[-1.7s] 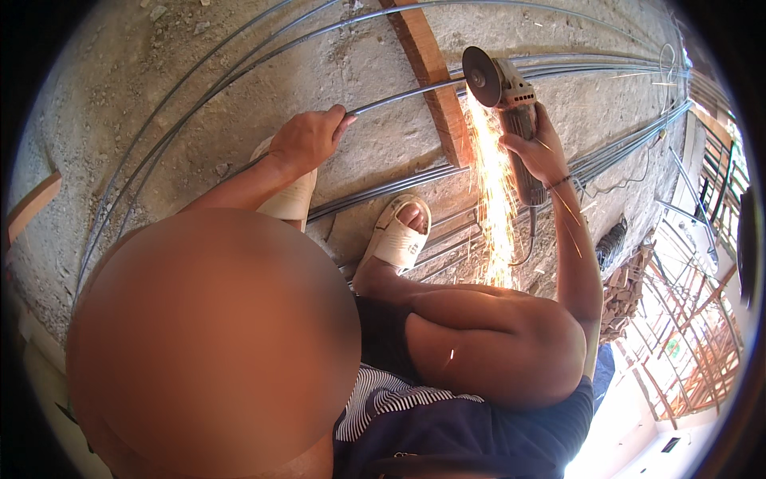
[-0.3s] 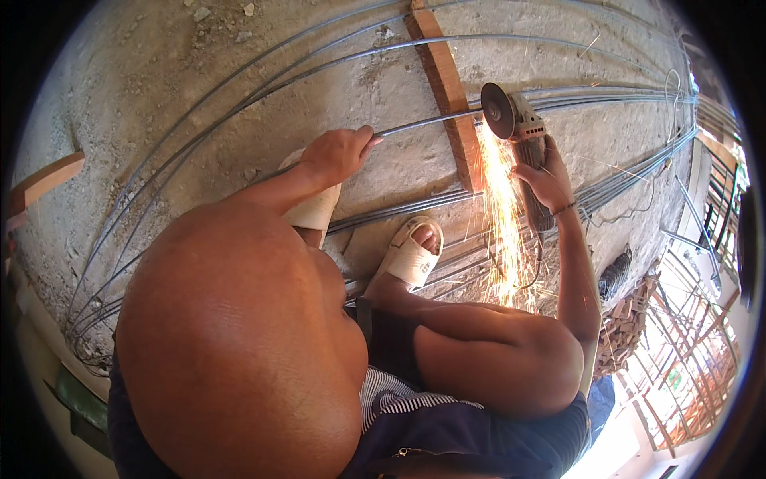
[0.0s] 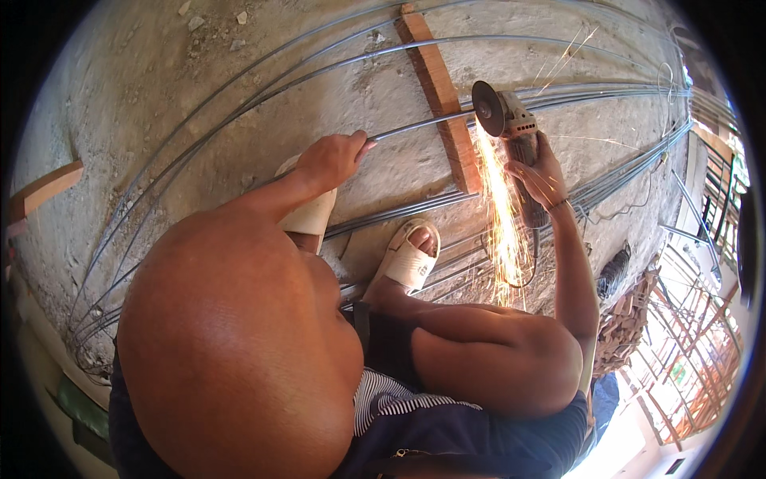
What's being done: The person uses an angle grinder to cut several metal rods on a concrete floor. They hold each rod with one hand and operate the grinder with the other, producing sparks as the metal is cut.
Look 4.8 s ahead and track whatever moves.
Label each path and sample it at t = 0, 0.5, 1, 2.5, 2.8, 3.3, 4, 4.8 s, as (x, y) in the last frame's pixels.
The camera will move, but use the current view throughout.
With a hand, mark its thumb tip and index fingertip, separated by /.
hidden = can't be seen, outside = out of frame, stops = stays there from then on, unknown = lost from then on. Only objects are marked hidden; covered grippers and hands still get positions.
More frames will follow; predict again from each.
angle grinder: (521, 141) (520, 145) (521, 147) (520, 150) (519, 147) (520, 148) (563, 188) (588, 195)
steel rod: (414, 126) (413, 125) (414, 125) (412, 128) (411, 124) (412, 124) (410, 146) (405, 191)
left hand: (371, 145)/(355, 147) (372, 145)/(356, 146) (371, 144)/(356, 146) (369, 145)/(355, 146) (369, 143)/(354, 144) (369, 142)/(354, 143) (372, 162)/(358, 162) (363, 225)/(354, 214)
right hand: (509, 165)/(529, 132) (511, 167)/(532, 133) (509, 169)/(530, 133) (508, 171)/(529, 136) (508, 169)/(528, 135) (506, 169)/(530, 137) (553, 198)/(559, 178) (584, 199)/(578, 189)

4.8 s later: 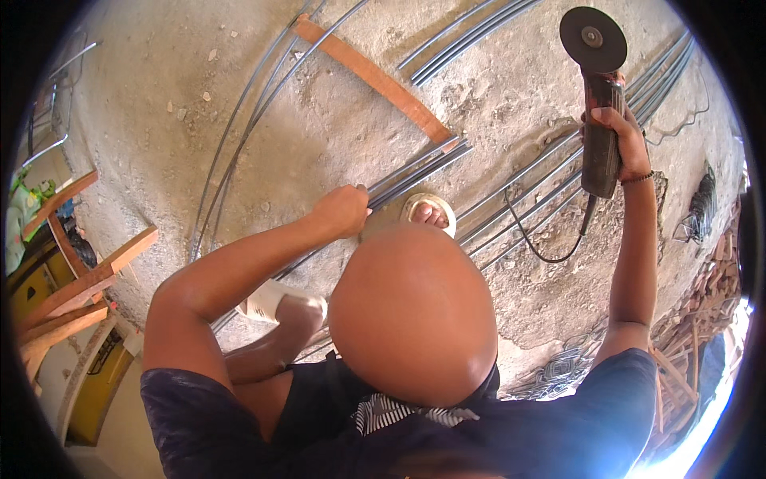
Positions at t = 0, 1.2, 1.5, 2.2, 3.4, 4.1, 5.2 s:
angle grinder: (602, 102) (533, 63) (455, 42) (491, 84) (450, 41) (453, 42) (487, 69)
steel rod: (291, 72) (328, 80) (332, 80) (327, 79) (336, 76) (337, 76) (376, 102)
left hand: (365, 214)/(359, 206) (297, 111)/(291, 121) (300, 109)/(298, 117) (299, 108)/(296, 115) (305, 108)/(300, 118) (304, 108)/(300, 118) (342, 134)/(338, 143)
right hand: (596, 108)/(590, 99) (526, 92)/(528, 54) (444, 66)/(461, 22) (438, 64)/(457, 19) (436, 68)/(457, 21) (436, 64)/(460, 19) (475, 96)/(487, 56)

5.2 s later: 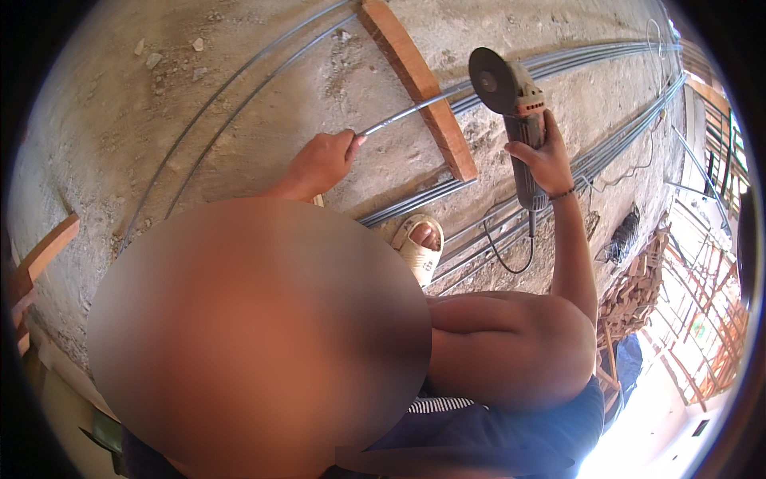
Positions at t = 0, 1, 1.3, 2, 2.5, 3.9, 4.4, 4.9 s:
angle grinder: (524, 125) (509, 125) (511, 128) (511, 123) (512, 124) (512, 125) (510, 119) (513, 129)

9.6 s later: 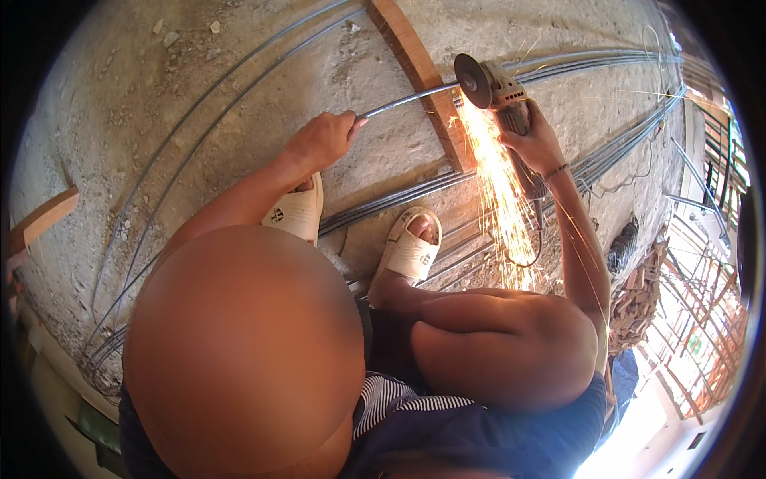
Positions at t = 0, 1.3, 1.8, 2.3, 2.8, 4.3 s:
angle grinder: (511, 116) (577, 188) (564, 221) (542, 237) (525, 258) (506, 295)
steel rod: (399, 102) (398, 106) (369, 103) (311, 49) outside outside
left hand: (364, 121)/(346, 127) (360, 136)/(352, 136) (319, 141)/(312, 132) (268, 78)/(262, 73) (224, 25)/(217, 17) outside
right hand: (502, 136)/(518, 99) (569, 176)/(553, 175) (568, 227)/(554, 212) (544, 246)/(530, 229) (529, 261)/(514, 247) (510, 298)/(503, 289)

